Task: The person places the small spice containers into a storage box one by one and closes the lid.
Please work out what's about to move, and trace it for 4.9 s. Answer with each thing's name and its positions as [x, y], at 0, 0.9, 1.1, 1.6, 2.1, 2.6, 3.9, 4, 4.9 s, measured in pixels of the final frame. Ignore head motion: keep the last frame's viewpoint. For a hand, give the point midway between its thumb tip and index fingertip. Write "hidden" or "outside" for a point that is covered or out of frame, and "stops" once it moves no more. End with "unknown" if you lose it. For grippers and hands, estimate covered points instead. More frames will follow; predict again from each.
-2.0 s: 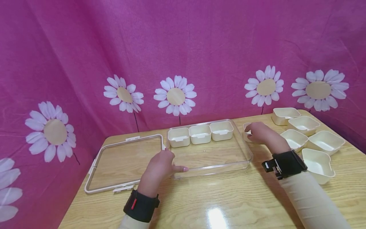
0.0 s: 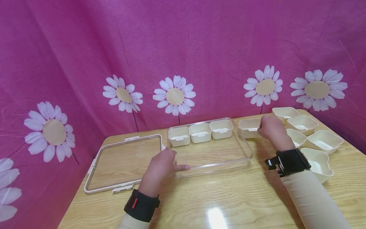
small cream spice container: [250, 128] [244, 116] [239, 117] [227, 122] [217, 129] [211, 133] [205, 144] [204, 145] [200, 153]
clear plastic storage box: [209, 148] [210, 148] [211, 148] [216, 148] [219, 149] [220, 149] [223, 149] stops
left hand: [184, 163] [181, 157] [182, 158] [187, 159] [190, 159] [193, 161] [194, 162] [195, 162] [196, 166]
right hand: [260, 129] [252, 119] [248, 120] [238, 125] [229, 131] [224, 135] [216, 145] [216, 146] [212, 153]

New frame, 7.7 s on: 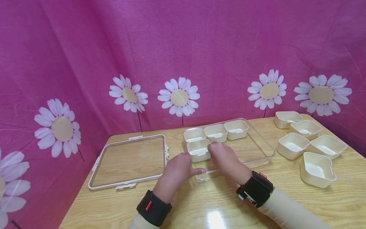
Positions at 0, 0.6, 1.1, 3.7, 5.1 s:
small cream spice container: [199, 150] [199, 150] [199, 150] [187, 151] [187, 151]
clear plastic storage box: [226, 150] [227, 150] [227, 150] [216, 151] [216, 151]
left hand: [200, 166] [199, 166] [200, 163] [186, 166] [186, 167]

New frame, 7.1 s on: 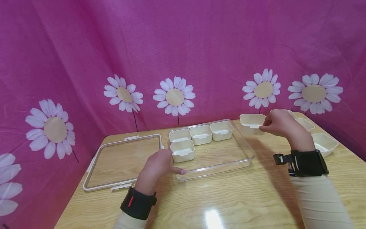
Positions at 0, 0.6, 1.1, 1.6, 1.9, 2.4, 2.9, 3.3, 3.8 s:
small cream spice container: [253, 123] [247, 122] [242, 122] [236, 125] [234, 125] [229, 128] [225, 131] [222, 133] [218, 138]
right hand: [261, 129] [256, 128] [251, 128] [244, 130] [242, 131] [238, 133] [235, 136] [232, 138] [228, 142]

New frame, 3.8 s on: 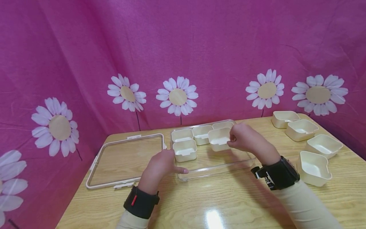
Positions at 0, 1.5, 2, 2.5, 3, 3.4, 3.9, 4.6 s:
small cream spice container: [221, 139] [213, 146] [210, 147] stops
right hand: [231, 142] [222, 148] [221, 149] [223, 150] [222, 148] stops

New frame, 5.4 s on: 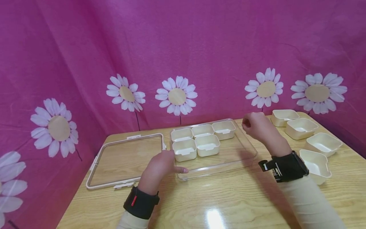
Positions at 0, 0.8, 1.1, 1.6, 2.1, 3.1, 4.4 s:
small cream spice container: [301, 128] [301, 128] [304, 126] [287, 128] [264, 138] [264, 135] [255, 121]
right hand: [243, 125] [278, 135] [278, 139] [267, 137] [256, 131] [273, 136] [261, 126]

